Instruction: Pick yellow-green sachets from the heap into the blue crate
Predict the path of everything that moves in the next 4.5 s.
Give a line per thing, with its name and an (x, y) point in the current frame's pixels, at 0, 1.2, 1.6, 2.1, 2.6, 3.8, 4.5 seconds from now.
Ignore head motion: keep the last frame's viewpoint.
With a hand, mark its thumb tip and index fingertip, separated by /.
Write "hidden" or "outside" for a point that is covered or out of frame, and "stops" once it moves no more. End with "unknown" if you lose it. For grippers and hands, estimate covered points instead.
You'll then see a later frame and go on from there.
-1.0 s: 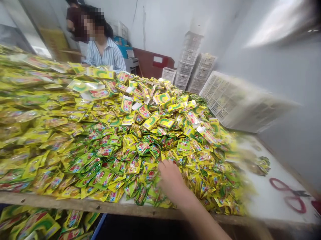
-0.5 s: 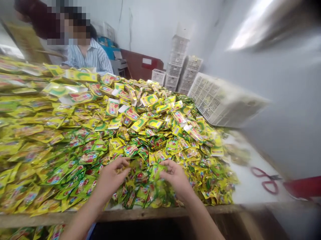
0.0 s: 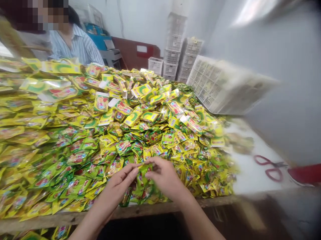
green sachet: (144, 172) (142, 156) hidden hidden hidden hidden hidden
yellow-green small box: hidden (132, 173) (129, 179) (130, 187) (126, 188) (128, 186) (126, 179)
left hand: (140, 173)/(142, 168) (124, 176)/(122, 180) (125, 183)/(126, 183) (133, 198)/(135, 184) (126, 192)/(137, 179) (128, 192)/(131, 179) (123, 181)/(124, 173)
right hand: (146, 177)/(143, 165) (142, 163)/(142, 155) (132, 176)/(126, 171) (142, 184)/(131, 184) (138, 182)/(127, 184) unknown

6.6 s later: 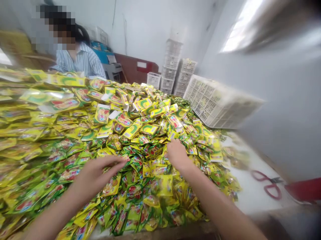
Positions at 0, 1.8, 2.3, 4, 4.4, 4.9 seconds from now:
yellow sachet: hidden hidden hidden (135, 159) (118, 166) hidden
yellow-green small box: (132, 129) (132, 129) (132, 129) (132, 129) (132, 129) (129, 138)
left hand: (136, 155)/(136, 154) (129, 218)/(132, 198) (125, 211)/(131, 198) (74, 228)/(83, 219) (118, 165)/(115, 170) (137, 138)/(138, 130)
right hand: (168, 153)/(169, 150) (127, 207)/(127, 209) (130, 209)/(130, 202) (143, 153)/(141, 153) (125, 163)/(125, 161) unknown

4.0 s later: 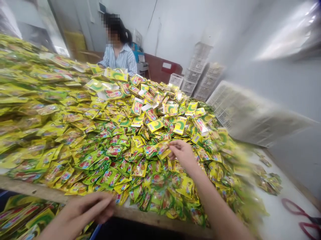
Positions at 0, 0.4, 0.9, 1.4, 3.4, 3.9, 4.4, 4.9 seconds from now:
yellow sachet: (164, 149) (148, 152) hidden hidden hidden hidden hidden hidden
yellow-green small box: (154, 125) (154, 125) (154, 132) (154, 141) (155, 186) (151, 183) (150, 189) (154, 194)
left hand: (122, 188)/(124, 186) (150, 151)/(145, 155) (167, 131)/(168, 125) (157, 139)/(158, 138) (156, 189)/(155, 192) (152, 186)/(154, 179) (149, 198)/(153, 188) (156, 198)/(156, 187)
right hand: (172, 146)/(169, 146) (154, 151)/(153, 149) unknown

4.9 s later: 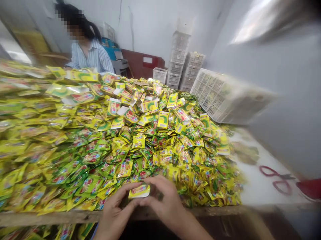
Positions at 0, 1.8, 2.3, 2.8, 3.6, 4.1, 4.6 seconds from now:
yellow sachet: (139, 141) (139, 141) (139, 141) (135, 151) hidden hidden hidden
green sachet: hidden hidden (153, 167) (157, 154) (151, 160) hidden hidden
yellow-green small box: (163, 121) (163, 121) (163, 121) (163, 121) (163, 121) (155, 122) (144, 123)
right hand: (140, 204)/(142, 186) (156, 170)/(152, 172) (151, 166)/(153, 167) (156, 157)/(157, 152) (152, 165)/(152, 157) unknown

